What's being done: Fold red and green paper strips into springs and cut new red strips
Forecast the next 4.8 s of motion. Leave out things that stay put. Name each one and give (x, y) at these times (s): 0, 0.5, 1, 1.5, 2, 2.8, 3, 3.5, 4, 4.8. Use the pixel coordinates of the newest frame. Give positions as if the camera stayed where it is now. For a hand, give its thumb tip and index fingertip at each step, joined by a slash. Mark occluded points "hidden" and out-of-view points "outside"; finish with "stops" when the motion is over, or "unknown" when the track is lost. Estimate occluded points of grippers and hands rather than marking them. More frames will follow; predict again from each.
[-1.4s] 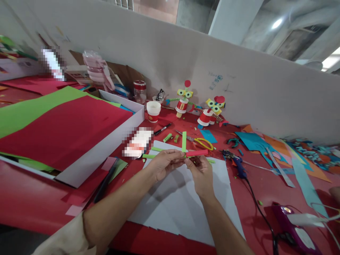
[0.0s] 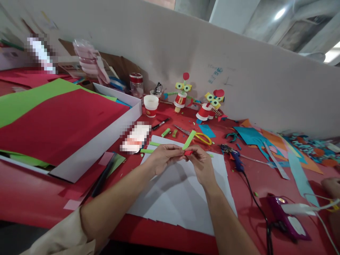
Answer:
left hand: (186, 151)/(184, 152) (185, 154)/(183, 152) (185, 154)/(184, 153) (183, 150)/(182, 153) (186, 150)/(185, 153) (183, 149)/(181, 147) (183, 150)/(182, 149) (187, 151)/(187, 148) (186, 154)/(188, 151) (184, 154)/(181, 145)

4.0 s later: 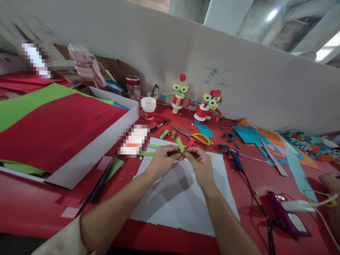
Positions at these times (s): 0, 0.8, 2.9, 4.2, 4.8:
red and green folded paper strip spring: (184, 149) (181, 153) (173, 141) (185, 150) (183, 151)
left hand: (185, 155)/(187, 153) (183, 155)/(179, 146) (176, 142)/(172, 144) (183, 152)/(186, 152) (182, 150)/(184, 147)
right hand: (186, 153)/(187, 151) (180, 157)/(182, 153) (209, 160)/(205, 148) (186, 153)/(186, 153) (184, 155)/(184, 153)

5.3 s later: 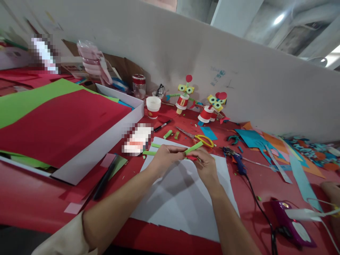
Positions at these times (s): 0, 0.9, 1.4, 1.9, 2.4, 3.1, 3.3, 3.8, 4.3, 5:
left hand: (187, 156)/(189, 150) (187, 158)/(189, 158) (187, 153)/(182, 147) (187, 158)/(187, 153) (189, 154)/(186, 144) (185, 151)/(185, 146) (184, 151)/(185, 147) (186, 153)/(188, 150) (191, 156)/(189, 147) (189, 153)/(186, 146)
right hand: (191, 156)/(187, 156) (189, 152)/(189, 151) (189, 152)/(190, 153) (189, 155)/(186, 154) (190, 154)/(185, 151) (187, 155)/(185, 151) (186, 155)/(185, 149) (188, 155)/(188, 153) stops

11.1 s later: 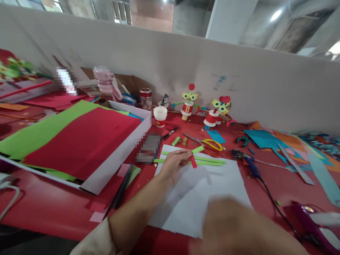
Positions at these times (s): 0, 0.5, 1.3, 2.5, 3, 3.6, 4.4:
red and green folded paper strip spring: (193, 154) (197, 161) (179, 149) (199, 162) stops
left hand: (194, 154)/(192, 154) (196, 160)/(196, 159) (179, 148)/(178, 147) (199, 162)/(197, 159) (198, 161)/(197, 157) (200, 162)/(198, 156) (197, 163)/(203, 157)
right hand: (238, 184)/(225, 183) (201, 164)/(198, 163) (213, 159)/(209, 152) (205, 165)/(199, 165) (203, 166)/(198, 166) (203, 162)/(202, 162) (201, 163)/(201, 158)

